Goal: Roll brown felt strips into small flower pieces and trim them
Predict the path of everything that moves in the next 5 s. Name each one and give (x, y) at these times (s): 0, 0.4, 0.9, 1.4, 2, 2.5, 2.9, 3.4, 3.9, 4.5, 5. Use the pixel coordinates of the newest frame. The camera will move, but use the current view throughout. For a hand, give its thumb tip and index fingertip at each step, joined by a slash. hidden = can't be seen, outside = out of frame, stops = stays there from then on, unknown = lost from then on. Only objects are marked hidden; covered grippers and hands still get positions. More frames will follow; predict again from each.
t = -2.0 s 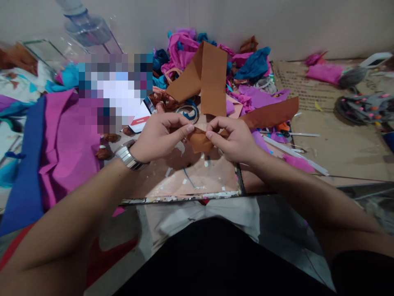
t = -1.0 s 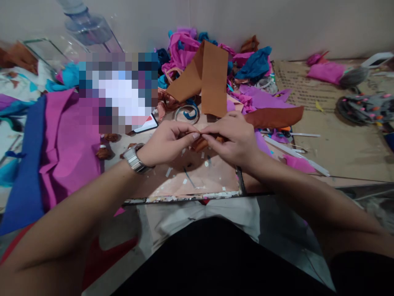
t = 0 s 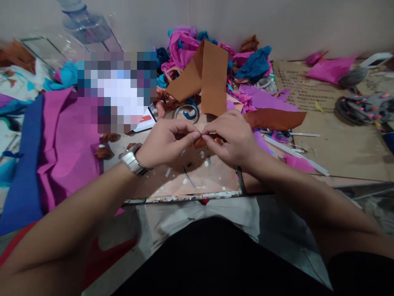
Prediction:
dark brown felt strip: (255, 119) (251, 121) (252, 127) (251, 126) (255, 126) (257, 125) (257, 124) (251, 125) stops
left hand: (202, 136)/(199, 139) (201, 138)/(203, 140) (200, 138)/(200, 138) (201, 139)/(201, 140) (203, 139)/(201, 140) (203, 135)/(201, 138) (201, 134)/(199, 137) (201, 137)/(200, 139) (204, 132)/(196, 148) (200, 145)/(199, 146) (204, 136)/(201, 155)

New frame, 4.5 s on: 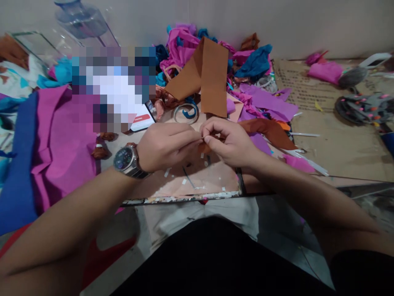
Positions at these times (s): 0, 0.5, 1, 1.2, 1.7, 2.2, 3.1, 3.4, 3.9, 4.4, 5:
left hand: (200, 145)/(200, 146) (205, 136)/(201, 155) (206, 144)/(201, 152) (203, 145)/(197, 150) (201, 141)/(201, 143) (204, 137)/(198, 151) (207, 142)/(199, 153) (202, 148)/(199, 152) (199, 147)/(201, 149) (199, 145)/(202, 144) (203, 141)/(202, 142)

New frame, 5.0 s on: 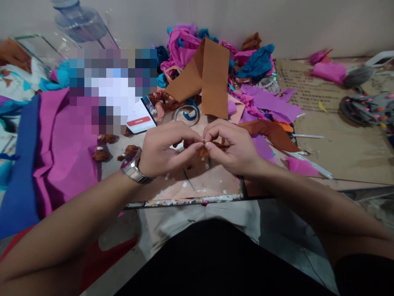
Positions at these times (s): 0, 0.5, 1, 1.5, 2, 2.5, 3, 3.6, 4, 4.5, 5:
right hand: (207, 144)/(208, 147) (207, 140)/(207, 142) (206, 143)/(205, 142) (206, 142)/(203, 139) (207, 142)/(206, 141) (204, 144)/(199, 139) (205, 144)/(200, 141) (206, 141)/(205, 140) stops

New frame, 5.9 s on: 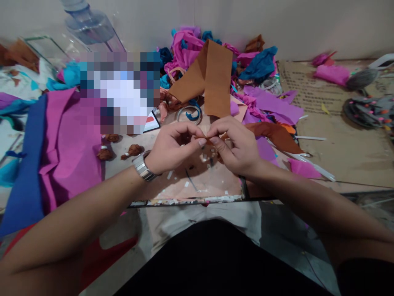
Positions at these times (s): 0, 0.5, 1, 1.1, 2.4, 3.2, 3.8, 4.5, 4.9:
right hand: (212, 140)/(210, 139) (211, 140)/(209, 139) (213, 136)/(212, 134) (212, 136)/(212, 135) (206, 147)/(208, 141) (209, 144)/(207, 141) stops

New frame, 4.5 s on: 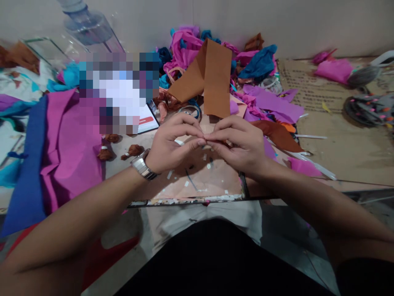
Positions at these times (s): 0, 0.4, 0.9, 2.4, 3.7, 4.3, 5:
dark brown felt strip: (263, 127) (262, 127) (261, 127) (262, 127) (263, 126) (263, 126) (272, 127)
right hand: (209, 144)/(207, 140) (209, 143)/(209, 142) (207, 147)/(209, 142) (207, 146)/(208, 142) (207, 144)/(209, 140) (209, 147)/(204, 142) (218, 134)/(218, 129)

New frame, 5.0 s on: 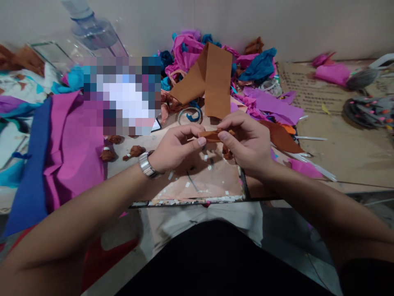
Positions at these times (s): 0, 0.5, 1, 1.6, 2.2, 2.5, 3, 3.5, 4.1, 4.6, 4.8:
dark brown felt strip: (272, 129) (269, 129) (262, 129) (262, 128) (263, 127) (264, 127) (263, 128) (269, 129) (266, 130) (265, 129) (259, 130)
left hand: (209, 142)/(204, 143) (210, 143)/(202, 138) (208, 142)/(207, 137) (207, 143)/(209, 139) (209, 145)/(207, 147) (209, 146)/(209, 147) (207, 143)/(206, 146) (211, 146)/(206, 140) (210, 147)/(205, 131) (205, 137)/(201, 132) (186, 117)/(180, 119)
right hand: (219, 135)/(219, 131) (220, 134)/(219, 130) (210, 142)/(211, 141) (210, 143)/(212, 140) (208, 152)/(212, 146) (208, 153)/(214, 147) (209, 148)/(208, 142) (214, 139)/(214, 133) (211, 141)/(211, 135) (213, 137)/(213, 130) (208, 150)/(211, 131)

